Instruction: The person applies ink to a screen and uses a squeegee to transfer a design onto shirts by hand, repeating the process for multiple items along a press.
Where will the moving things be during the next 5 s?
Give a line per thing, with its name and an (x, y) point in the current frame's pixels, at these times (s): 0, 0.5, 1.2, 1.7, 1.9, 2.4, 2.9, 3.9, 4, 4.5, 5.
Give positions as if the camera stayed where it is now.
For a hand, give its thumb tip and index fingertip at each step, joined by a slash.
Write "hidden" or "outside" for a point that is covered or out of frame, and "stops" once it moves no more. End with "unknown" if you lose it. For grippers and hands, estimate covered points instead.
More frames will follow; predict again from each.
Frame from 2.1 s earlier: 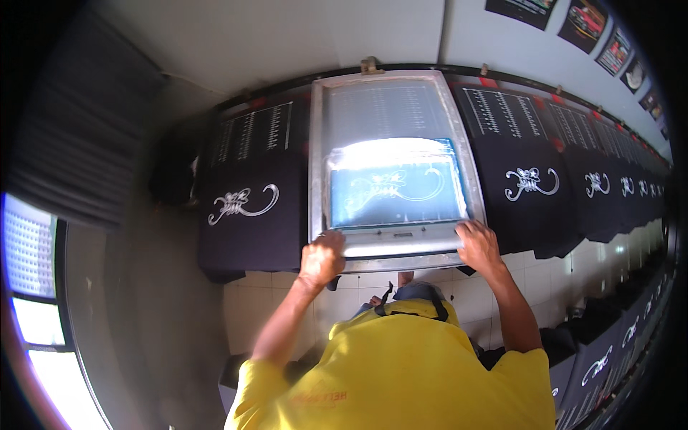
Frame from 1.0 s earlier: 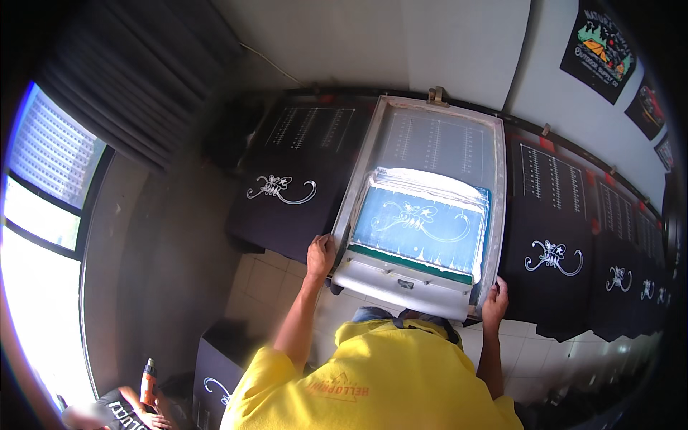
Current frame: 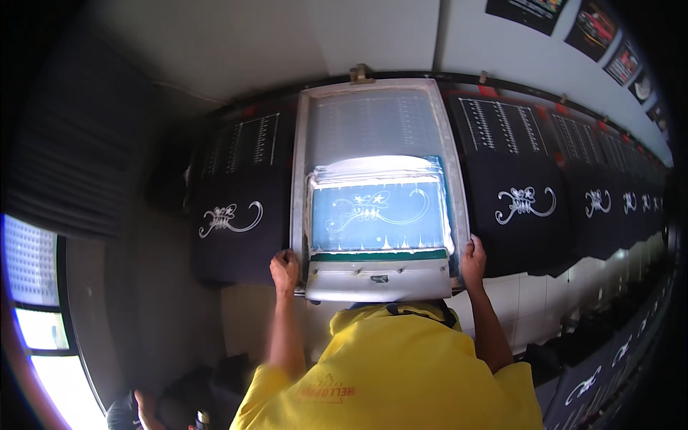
metal screen printing frame: (376, 177) (453, 176) (415, 88) (432, 123) (432, 122) (426, 78) (443, 71) (204, 275) (204, 275) (255, 183) (303, 107)
aluminium squeegee with green blade: (378, 278) (378, 278) (378, 278) (378, 278) (378, 278) (378, 278) (378, 278) (222, 302) (225, 308) (277, 201) (322, 120)
left hand: (288, 251)/(288, 251) (372, 273)/(369, 277) (360, 123)/(359, 128) (339, 191)/(337, 194) (340, 190)/(339, 194) (354, 126)/(352, 131) (395, 104)/(393, 108) (228, 323)/(239, 326) (229, 325)/(240, 330) (279, 248)/(289, 256) (317, 172)/(318, 179)
right hand: (470, 242)/(471, 235) (550, 240)/(548, 233) (485, 124)/(485, 122) (528, 192)/(526, 185) (529, 190)/(527, 184) (510, 133)/(507, 129) (504, 112)/(503, 110) (239, 317)/(231, 303) (239, 321)/(232, 310) (294, 209)/(289, 199) (336, 124)/(333, 117)

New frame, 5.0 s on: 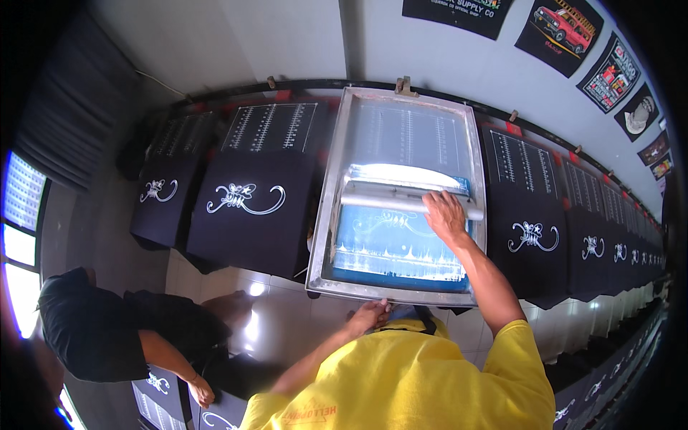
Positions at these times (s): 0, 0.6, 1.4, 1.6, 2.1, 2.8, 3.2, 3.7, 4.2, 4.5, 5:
metal screen printing frame: (402, 188) (417, 159) (397, 200) (390, 210) (398, 230) (405, 189) stops
aluminium squeegee with green blade: (404, 200) (414, 175) (398, 258) (392, 261) (395, 281) (454, 295) (474, 362) (463, 319) (453, 136) (468, 128) (507, 230)
left hand: (389, 299)/(389, 311) (402, 272)/(402, 287) (387, 282)/(386, 291) (380, 290)/(379, 297) (385, 302)/(384, 309) (453, 327)/(452, 327) (434, 385)/(443, 371) (422, 329)/(432, 317) (430, 123)/(434, 120) (445, 117)/(447, 116) (482, 221)/(486, 216)
right hand: (427, 215)/(427, 202) (438, 190)/(438, 177) (414, 262)/(414, 252) (409, 269)/(409, 261) (412, 293)/(411, 284) (476, 305)/(477, 293) (503, 370)/(507, 358) (505, 327)/(508, 317) (480, 136)/(479, 133) (498, 131)/(496, 130) (545, 234)/(543, 230)

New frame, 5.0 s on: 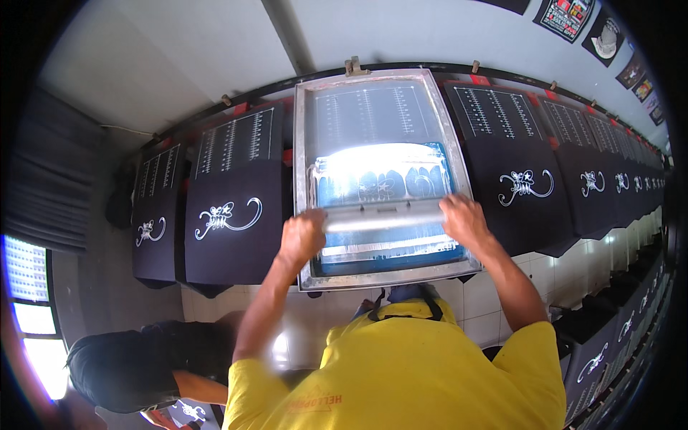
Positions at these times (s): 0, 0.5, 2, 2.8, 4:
metal screen printing frame: (378, 170) (378, 170) (378, 170) (602, 94) (396, 207)
aluminium squeegee with green blade: (384, 217) (356, 142) (481, 321) (540, 301) (540, 301)
left hand: (316, 222)/(324, 213) (309, 133)/(314, 126) (433, 371)/(452, 347) (581, 176)/(568, 177) (297, 285)/(302, 296)
right hand: (447, 211)/(444, 206) (393, 121)/(390, 118) (537, 341)/(555, 313) (637, 181)/(634, 176) (479, 262)/(478, 256)

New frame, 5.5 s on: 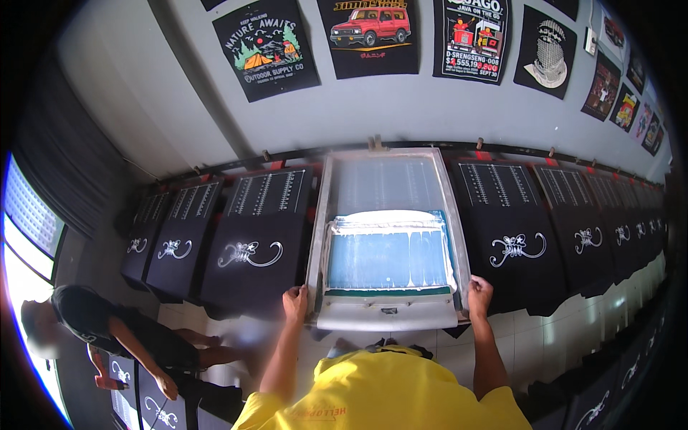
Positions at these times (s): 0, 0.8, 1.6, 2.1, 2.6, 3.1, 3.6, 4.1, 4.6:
aluminium squeegee with green blade: (388, 312) (388, 312) (388, 312) (391, 301) (387, 293) (386, 286) (386, 229) (386, 281) (386, 276)
left hand: (304, 286)/(303, 290) (304, 290)/(303, 294) (328, 318)/(325, 302) (331, 311)/(342, 297) (327, 299)/(337, 288) (326, 297)/(336, 283) (331, 237)/(338, 232) (326, 288)/(336, 277) (327, 289)/(337, 276)
right hand: (470, 282)/(471, 278) (471, 289)/(471, 283) (463, 296)/(469, 282) (452, 309)/(444, 290) (449, 301)/(449, 290) (447, 290)/(443, 283) (441, 236)/(440, 231) (449, 286)/(445, 280) (446, 284)/(443, 277)

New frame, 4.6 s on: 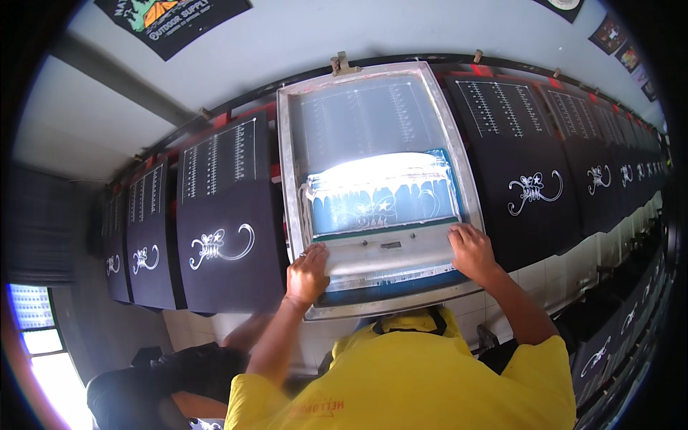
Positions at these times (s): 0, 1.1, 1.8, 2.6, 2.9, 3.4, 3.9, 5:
metal screen printing frame: (376, 181) (376, 181) (376, 181) (377, 180) (373, 180) (376, 177) (477, 164) (513, 161)
aluminium squeegee with green blade: (388, 249) (389, 240) (395, 292) stops
left hand: (318, 268)/(326, 251) (312, 249)/(317, 237) (330, 312)/(336, 289) (291, 270)/(289, 277) (289, 265)/(293, 273) (284, 263)/(290, 275) (389, 262)/(387, 271) (452, 237)/(440, 241)
right hand: (458, 243)/(453, 235) (462, 226)/(460, 219) (439, 300)/(451, 270) (478, 241)/(478, 236) (475, 233)/(476, 229) (475, 226)/(474, 221) (540, 222)/(540, 215) (564, 209)/(563, 203)

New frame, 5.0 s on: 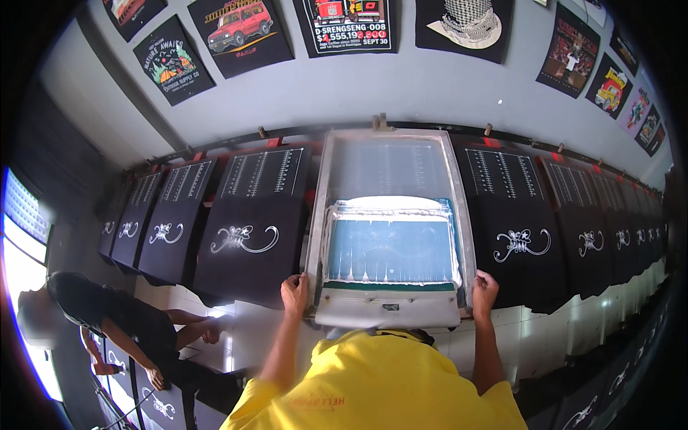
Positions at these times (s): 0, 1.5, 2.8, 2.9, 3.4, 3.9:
aluminium squeegee with green blade: (389, 306) (389, 306) (387, 233) (385, 228) (386, 226) (389, 211)
left hand: (304, 274)/(303, 278) (309, 277)/(308, 279) (380, 322)/(383, 335) stops
right hand: (476, 278)/(476, 272) (442, 302)/(444, 285) (415, 243)/(412, 230) (412, 239)/(410, 227) (415, 240)/(412, 226) (415, 220)/(416, 209)

